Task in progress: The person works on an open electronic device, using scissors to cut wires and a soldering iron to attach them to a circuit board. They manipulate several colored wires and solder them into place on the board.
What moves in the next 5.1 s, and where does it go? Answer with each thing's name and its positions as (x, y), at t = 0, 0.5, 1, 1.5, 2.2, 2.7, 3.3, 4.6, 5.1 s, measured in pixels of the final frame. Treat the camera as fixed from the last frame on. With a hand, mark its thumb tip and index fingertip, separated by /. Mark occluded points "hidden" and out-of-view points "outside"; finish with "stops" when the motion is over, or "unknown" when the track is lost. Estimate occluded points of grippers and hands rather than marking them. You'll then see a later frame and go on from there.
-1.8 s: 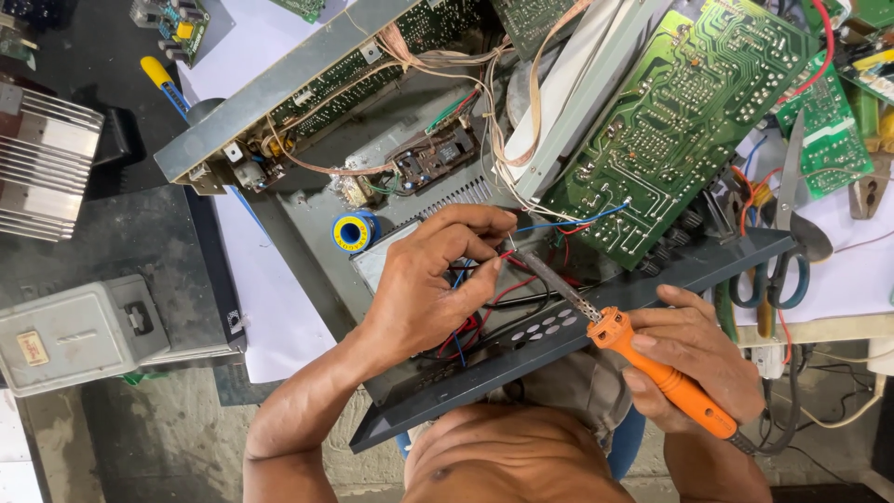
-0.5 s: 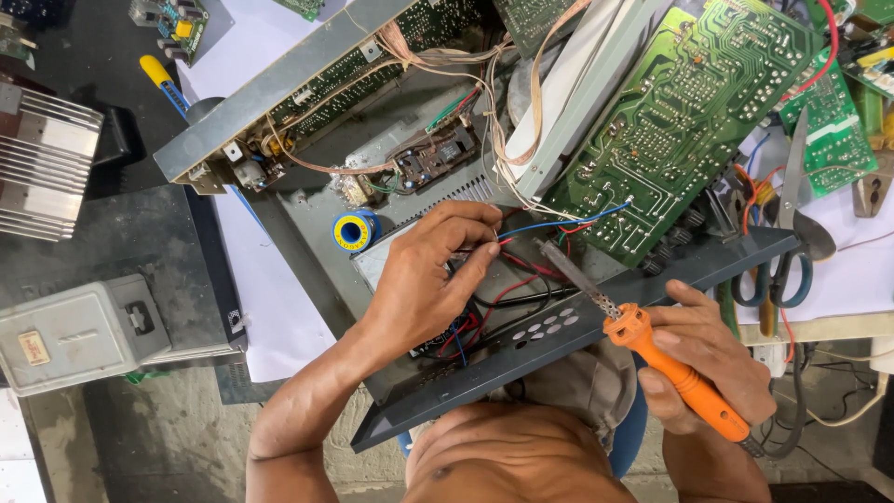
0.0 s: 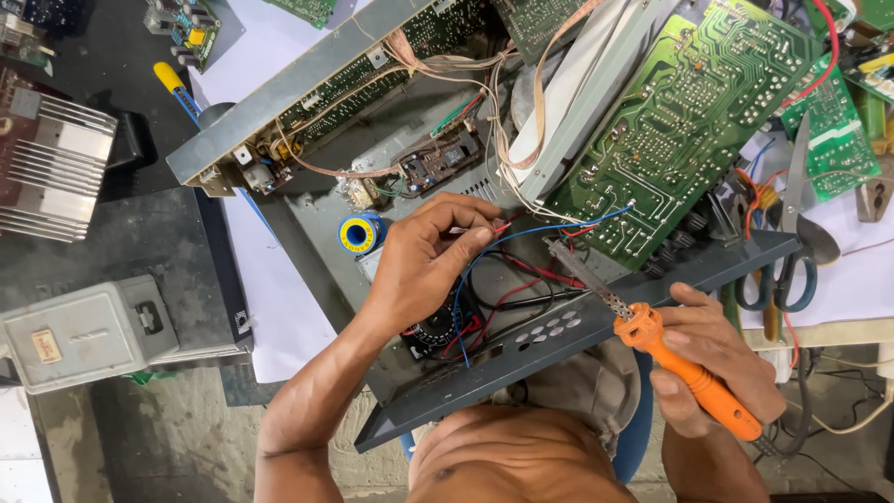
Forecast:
orange soldering iron: (654, 342) (650, 341) (607, 298) (584, 287) (653, 352) (647, 351) (641, 349) stops
short red wire: (468, 233) (468, 237) (497, 324) (509, 310) (491, 272) stops
left hand: (486, 232)/(489, 239) (488, 238)/(490, 245) (519, 289)/(526, 290) (529, 312)/(539, 308) (510, 270)/(511, 264) stops
right hand: (667, 374)/(673, 341) (663, 372)/(667, 340) (575, 329)/(592, 304) (563, 289)/(569, 285) (664, 379)/(666, 356) (658, 373)/(656, 351) (652, 371)/(652, 352) (645, 370)/(647, 352) (643, 370)/(645, 352)

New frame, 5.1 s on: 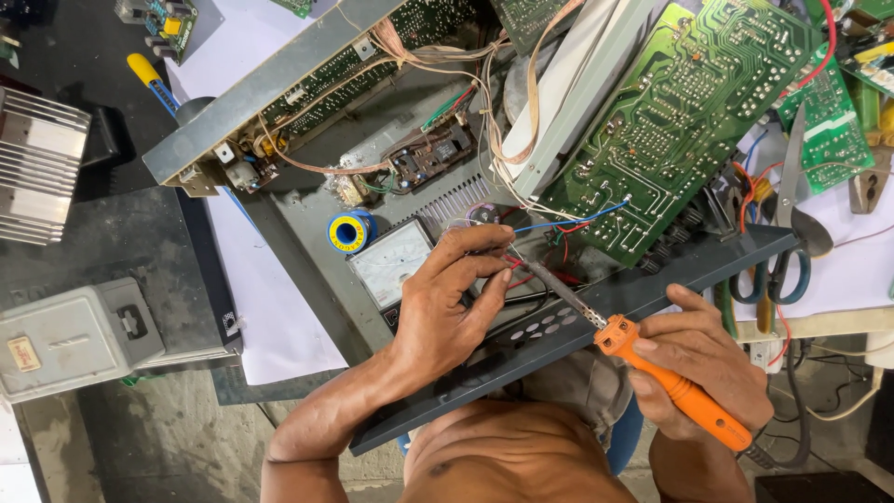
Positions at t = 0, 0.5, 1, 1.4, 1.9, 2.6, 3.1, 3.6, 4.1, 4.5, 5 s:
orange soldering iron: (631, 349) (631, 349) (631, 349) (632, 349) (634, 350) (632, 350) (698, 344) (808, 308) (816, 297) (749, 286) (730, 263)
short red wire: (486, 275) (486, 275) (487, 275) (487, 276) (487, 276) (487, 276) (480, 270) (570, 236) (562, 221) (561, 216) (562, 212)
left hand: (504, 269)/(509, 269) (504, 269)/(509, 269) (505, 270)/(510, 270) (506, 272)/(511, 270) (504, 270)/(509, 271) (504, 272)/(509, 272) (509, 263)/(514, 260) (570, 252)/(566, 242) (559, 230)/(553, 215) (566, 228)/(567, 209) (563, 219)/(572, 208)
right hand: (640, 369)/(641, 351) (639, 370)/(643, 349) (639, 370)/(642, 349) (641, 369)/(642, 348) (645, 370)/(643, 351) (643, 369)/(642, 351) (716, 375)/(718, 344) (792, 334)/(838, 315) (805, 327)/(846, 303) (741, 288)/(756, 273) (714, 263)/(729, 249)

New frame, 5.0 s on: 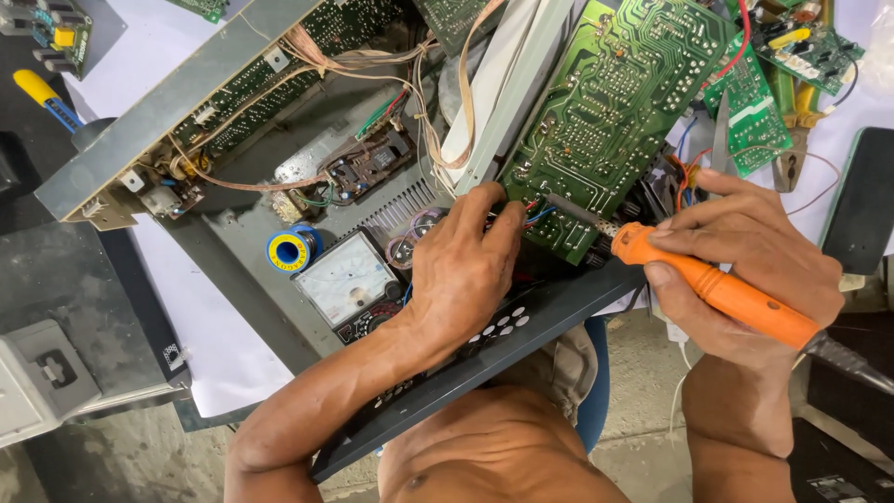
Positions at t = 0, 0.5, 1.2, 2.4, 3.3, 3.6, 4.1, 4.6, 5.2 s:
orange soldering iron: (665, 258) (654, 263) (659, 266) (648, 267) (654, 264) (652, 265) (649, 270) (694, 283) (704, 285)
short red wire: (506, 215) (506, 211) (509, 212) (506, 211) (508, 212) (509, 212) (509, 212) (514, 222) (380, 246)
left hand: (507, 222)/(515, 211) (509, 217)/(510, 212) (510, 216)/(514, 213) (508, 214)/(514, 213) (503, 212)/(514, 211) (506, 215)/(515, 213) (505, 213)/(513, 216) (513, 226)/(509, 213) (401, 238)/(401, 245)
right hand: (650, 260)/(663, 245) (636, 264)/(645, 252) (643, 271)/(656, 258) (631, 277)/(639, 261) (641, 262)/(654, 252) (639, 262)/(652, 252) (637, 268)/(648, 260) (688, 299)/(705, 275) (710, 301)/(720, 278)

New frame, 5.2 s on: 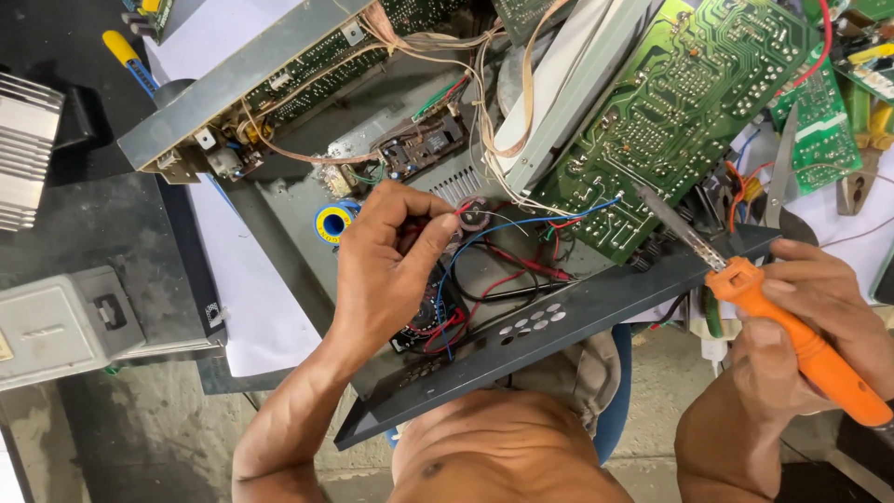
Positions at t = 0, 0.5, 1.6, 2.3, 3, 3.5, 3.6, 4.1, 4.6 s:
orange soldering iron: (754, 298) (731, 304) (674, 326) (666, 326) stops
short red wire: (430, 225) (495, 248) (506, 258) stops
left hand: (452, 218)/(450, 226) (506, 245)/(502, 243) (518, 256)/(518, 250) stops
right hand: (759, 314)/(772, 293) (733, 325)/(749, 299) (682, 335)/(684, 321) (675, 337)/(675, 326) stops

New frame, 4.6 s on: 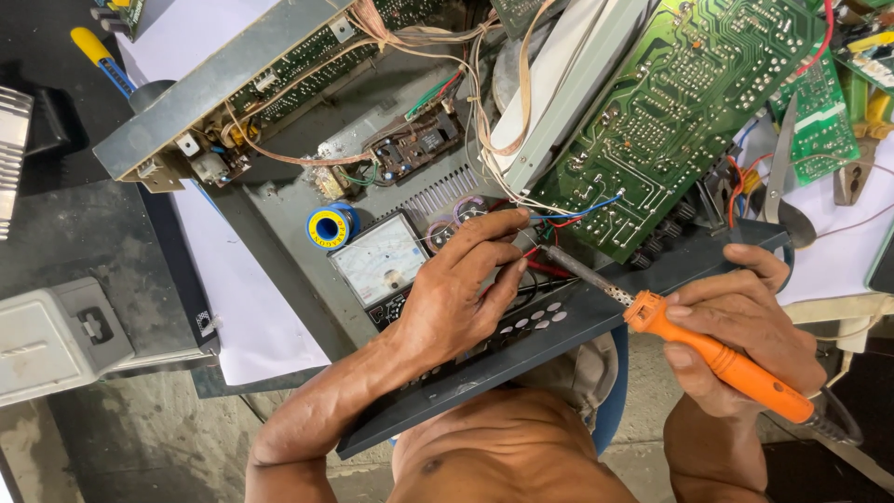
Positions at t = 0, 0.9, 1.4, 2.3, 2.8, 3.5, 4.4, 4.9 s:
orange soldering iron: (666, 327) (666, 327) (665, 327) (707, 325) (746, 291) (720, 276) stops
short red wire: (507, 261) (507, 262) (508, 262) (523, 258) (575, 206) (581, 198) stops
left hand: (520, 261)/(519, 257) (520, 262)/(520, 256) (521, 264)/(521, 258) (535, 258)/(534, 248) (576, 212)/(564, 203) (570, 206)/(563, 208) (564, 204)/(557, 214) (562, 204)/(554, 217)
right hand: (675, 338)/(675, 322) (674, 339)/(675, 322) (674, 337)/(675, 321) (716, 342)/(724, 320) (738, 299)/(756, 272) (703, 283)/(726, 258) stops

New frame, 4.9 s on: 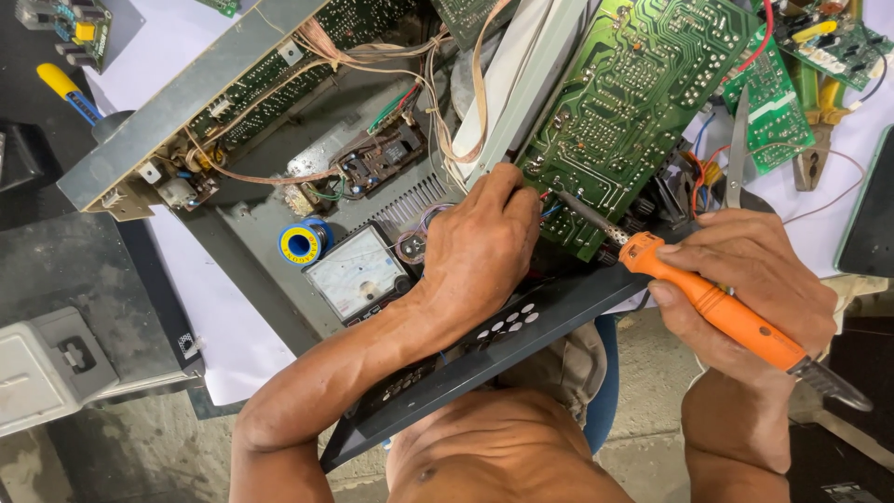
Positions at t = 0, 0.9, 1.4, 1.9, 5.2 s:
left hand: (521, 206)/(514, 220) (517, 208)/(514, 220) (512, 210)/(517, 218) (504, 215)/(517, 217) (539, 212)/(533, 208)
right hand: (650, 278)/(669, 251) (637, 282)/(649, 259) (651, 281)/(665, 251) (648, 283)/(660, 251) outside

